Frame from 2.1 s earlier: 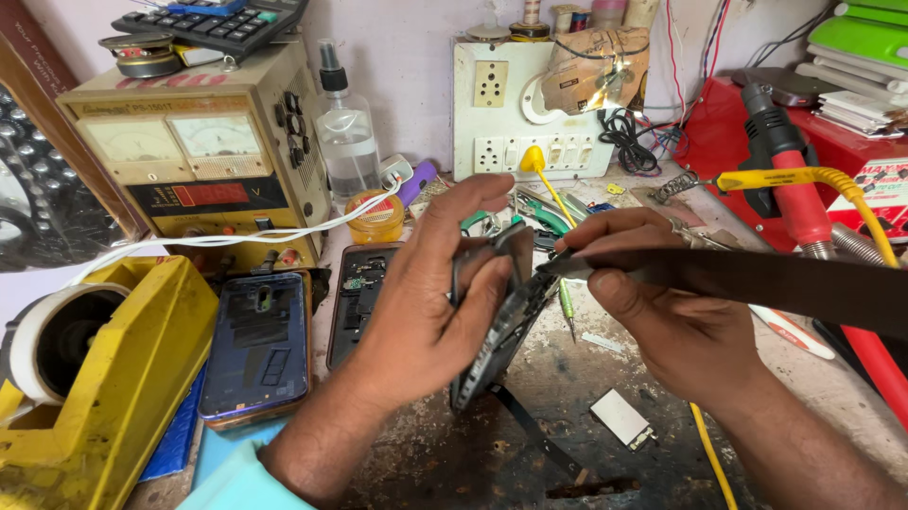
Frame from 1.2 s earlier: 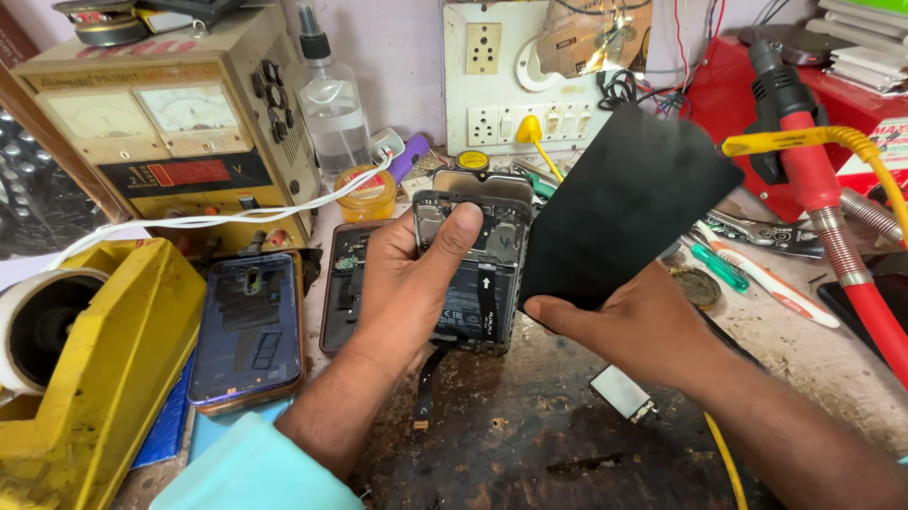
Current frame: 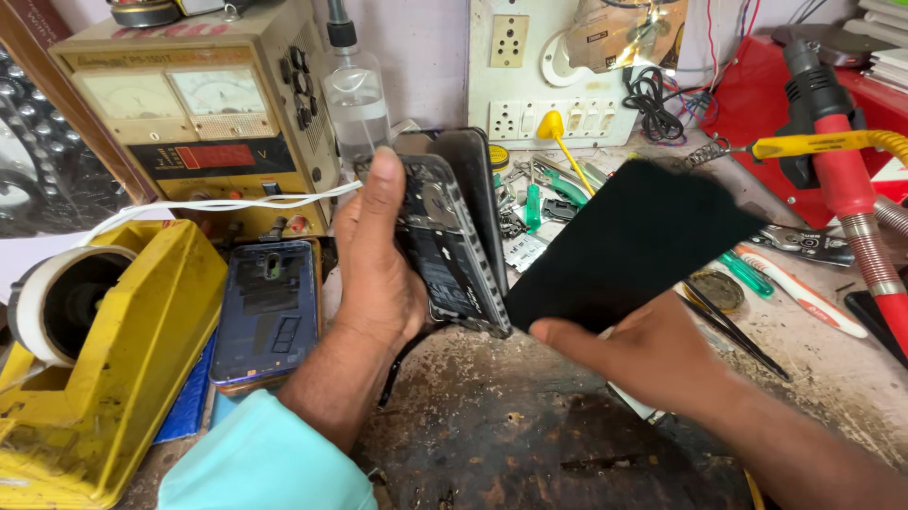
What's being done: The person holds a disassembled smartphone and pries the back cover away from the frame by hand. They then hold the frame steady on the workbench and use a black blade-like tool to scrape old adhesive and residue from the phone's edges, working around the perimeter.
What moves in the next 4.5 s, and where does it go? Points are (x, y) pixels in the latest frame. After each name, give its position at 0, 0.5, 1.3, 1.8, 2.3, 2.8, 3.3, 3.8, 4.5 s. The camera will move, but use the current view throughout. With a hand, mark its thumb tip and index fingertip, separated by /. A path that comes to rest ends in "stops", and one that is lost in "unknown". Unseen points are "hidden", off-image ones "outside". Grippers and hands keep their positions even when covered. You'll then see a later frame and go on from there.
smartphone frame: (447, 248) (477, 275) (522, 280) (519, 230) (525, 307) (522, 311) (498, 290) (456, 262) (437, 209)
phone display panel with flex cable: (471, 191) (510, 228) (559, 224) (588, 203) (628, 252) (675, 223) (690, 206) (677, 209) (745, 183)
thin black plastic sheet: (631, 245) (625, 235) (626, 322) stops
left hand: (381, 165)/(427, 177) (427, 192)/(482, 220) (499, 238)/(503, 187) (582, 301)/(516, 195) (583, 347)/(528, 214) (585, 339)/(531, 211) (567, 329)/(533, 214) (549, 307)/(473, 192) (504, 256)/(428, 138)
right hand: (542, 331)/(544, 300) (590, 254)/(664, 159) (556, 313)/(555, 321) (571, 291)/(580, 282) (562, 303)/(557, 288) (582, 283)/(568, 297) (608, 253)/(595, 243) (631, 238)/(598, 236) (685, 204)/(644, 201)

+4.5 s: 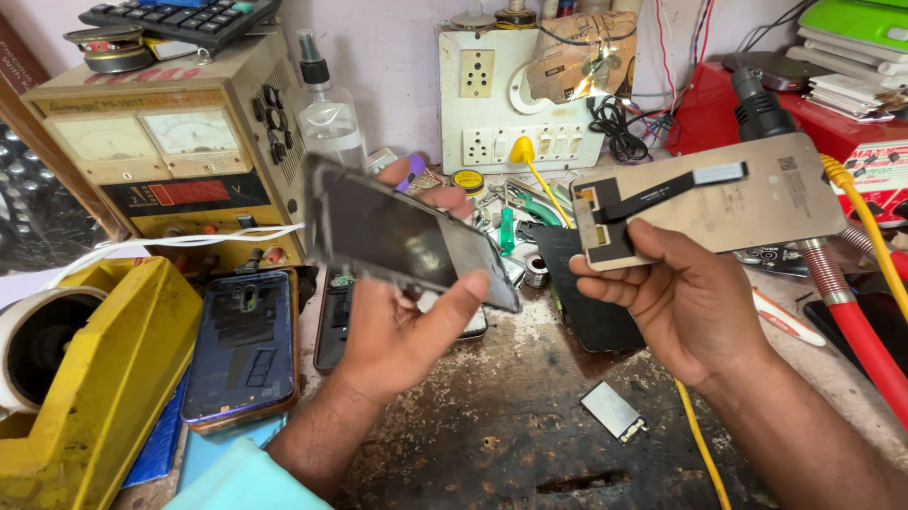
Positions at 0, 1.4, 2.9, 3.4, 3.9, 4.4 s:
smartphone frame: (409, 238) (542, 380) (536, 394) stops
phone display panel with flex cable: (705, 201) (630, 238) (569, 264) (576, 283) (586, 299) (578, 316)
left hand: (478, 280)/(401, 168) (529, 354)/(496, 296) (539, 304)/(537, 299) (551, 305)/(555, 277) (555, 318)/(558, 286) (554, 326)/(558, 296)
right hand: (651, 223)/(614, 221) (644, 220)/(613, 229) (575, 295)/(581, 273) (588, 305)/(584, 289) (586, 314)/(586, 288) (589, 322)/(594, 293)

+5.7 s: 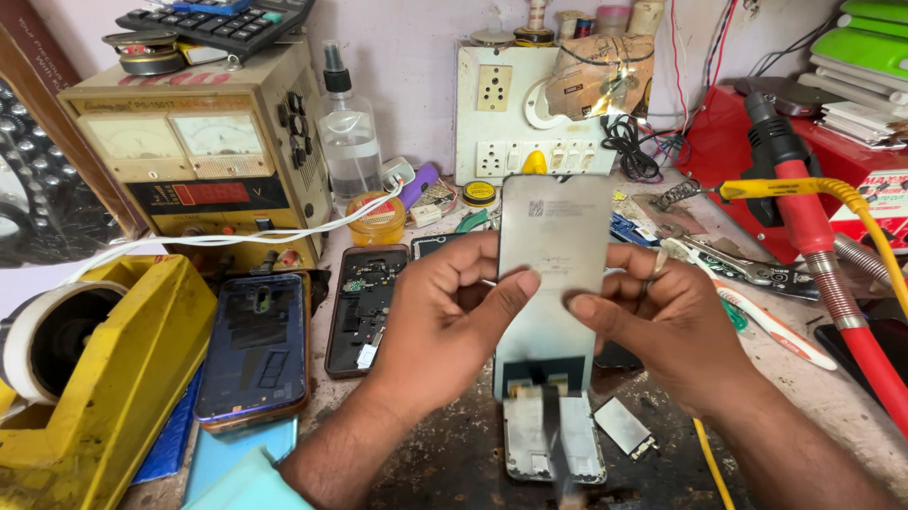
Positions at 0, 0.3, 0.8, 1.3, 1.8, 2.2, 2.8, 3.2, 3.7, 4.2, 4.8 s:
phone display panel with flex cable: (550, 283) (574, 292) (586, 296) (582, 253) (576, 230) (569, 228) (597, 274) (590, 249) (592, 249) (580, 257) outside
left hand: (530, 282)/(537, 262) (533, 286)/(544, 227) (565, 312)/(562, 227) (568, 319)/(573, 287) (534, 293)/(547, 264) (533, 297)/(540, 277) (547, 299)/(572, 290) (551, 311)/(562, 276) (510, 314)/(560, 261) (517, 296)/(523, 270) (410, 214)/(402, 183)
right hand: (584, 310)/(576, 266) (600, 283)/(574, 264) (590, 293)/(548, 273) (618, 262)/(597, 238) (606, 290)/(589, 268) (593, 268)/(578, 270) (627, 263)/(623, 251) (632, 241)/(620, 232) (644, 244)/(625, 232) (626, 249)/(624, 221) (730, 418)/(722, 363)

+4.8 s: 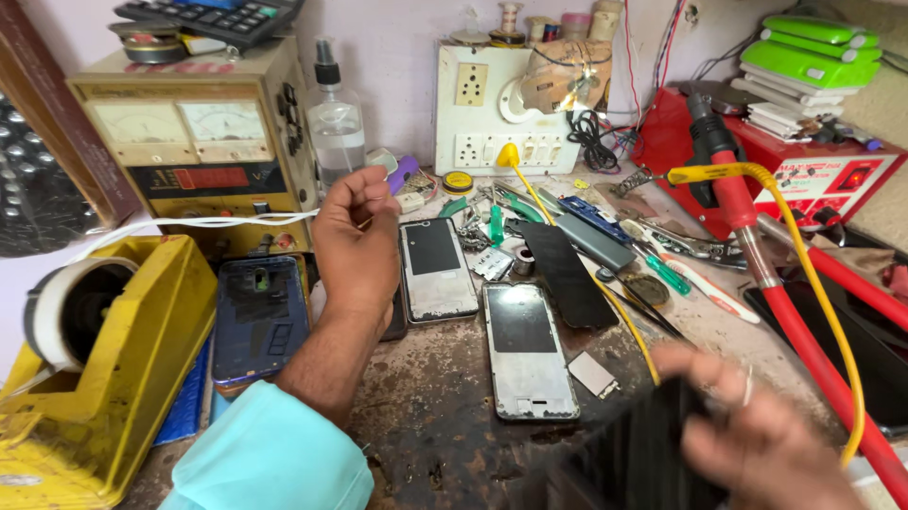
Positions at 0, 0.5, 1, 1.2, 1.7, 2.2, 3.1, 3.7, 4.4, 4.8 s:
smartphone frame: (528, 351) (528, 351) (528, 351) (528, 351) (528, 351) (528, 351) (542, 348) (536, 347) (536, 388) (541, 363)
phone display panel with flex cable: (624, 456) outside hidden hidden hidden hidden hidden hidden hidden hidden
thin black plastic sheet: (566, 273) (566, 273) (566, 273) (566, 273) (562, 271) (552, 252) stops
small flat silver battery: (593, 374) (593, 374) (593, 374) (593, 374) (593, 374) (593, 374) (626, 371) hidden hidden (631, 351)
left hand: (394, 201)/(386, 172) (442, 207)/(449, 213) (462, 233)/(460, 208) (476, 239)/(473, 219) (492, 277)/(488, 261) (476, 300)/(468, 281) (502, 396)/(510, 382) (472, 331)/(470, 314) (512, 268)/(514, 266) (563, 422)/(525, 368)
right hand: (680, 372)/(673, 327) outside (517, 507)/outside (537, 482)/(512, 484) (576, 351)/(579, 300) (532, 391)/(556, 331) (636, 402)/(618, 366) (524, 426)/(557, 301) (610, 448)/(563, 335) (674, 322)/(686, 310)

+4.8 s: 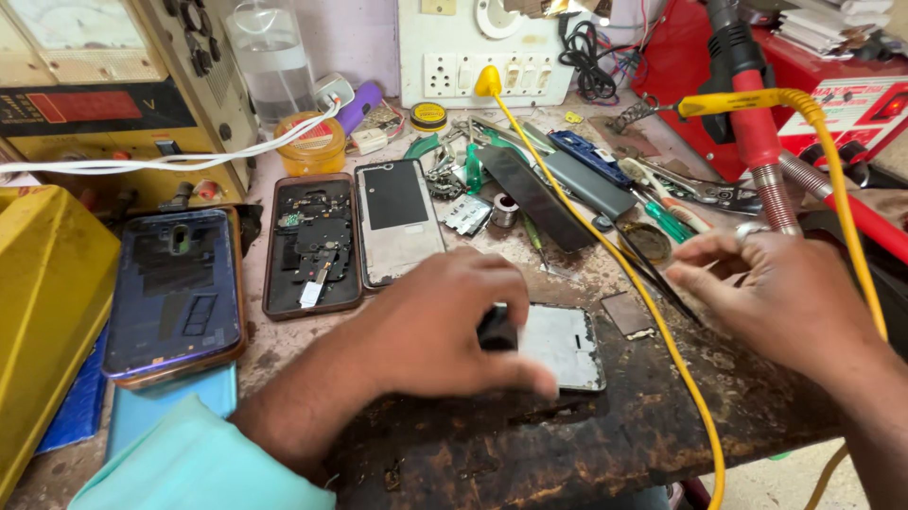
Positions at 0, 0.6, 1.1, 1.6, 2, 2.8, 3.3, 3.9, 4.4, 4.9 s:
smartphone frame: (518, 344) (495, 339) (478, 330) (478, 330) (468, 332) (461, 336) stops
long black metal tweezers: (655, 275) (678, 273) (609, 202) (629, 233) (676, 227) (668, 294) (669, 340) (680, 310) (662, 328) (663, 299)
left hand: (546, 392)/(504, 331) (522, 406)/(510, 303) (539, 386)/(511, 300) (539, 397)/(511, 309) (541, 388)/(511, 311) (544, 386)/(521, 308) (550, 386)/(533, 321) (555, 384)/(538, 315) (556, 378)/(541, 318) (559, 377)/(542, 311)
right hand: (669, 273)/(683, 260) (707, 286)/(665, 252) (614, 251)/(610, 239) (610, 292)/(628, 256) (617, 291)/(621, 274) (604, 351)/(613, 326) (594, 354)/(605, 341) (616, 351)/(631, 332) (605, 348)/(632, 339) (607, 336)/(614, 321)

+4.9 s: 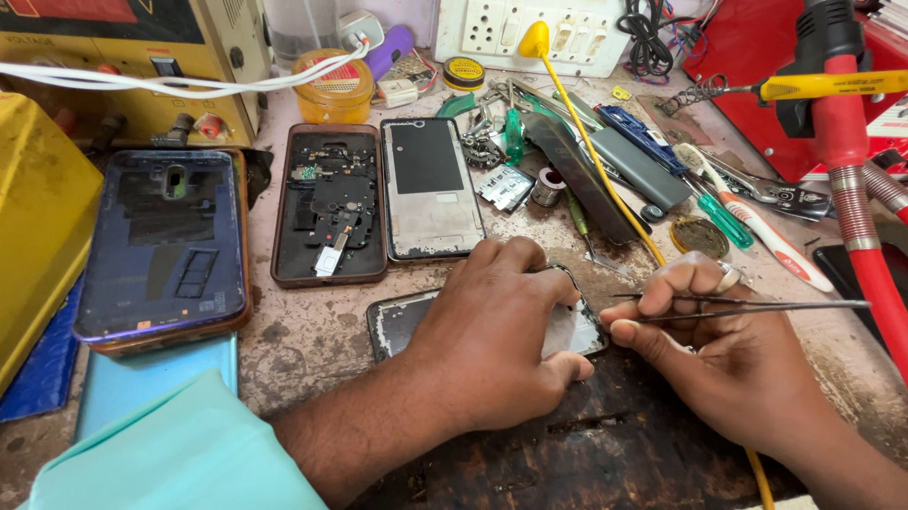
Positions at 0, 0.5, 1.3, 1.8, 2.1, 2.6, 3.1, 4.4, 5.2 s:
long black metal tweezers: (738, 306) (722, 341) (736, 335) (726, 398) (678, 400) (681, 396) (691, 421) (729, 423) (703, 417)
left hand: (581, 373)/(567, 301) (578, 371)/(563, 307) (586, 371)/(593, 305) (582, 374)/(570, 283) (577, 372)/(567, 307) (575, 371)/(566, 305) (576, 367)/(553, 268) (577, 376)/(557, 278) (576, 374)/(549, 284)
right hand: (630, 334)/(640, 318) (620, 340)/(640, 342) (629, 325)/(644, 317) (630, 361)/(639, 345) (616, 366)/(624, 346) (613, 359)/(626, 340) (602, 357)/(612, 330) (627, 370)/(652, 368) (608, 361)/(625, 345)

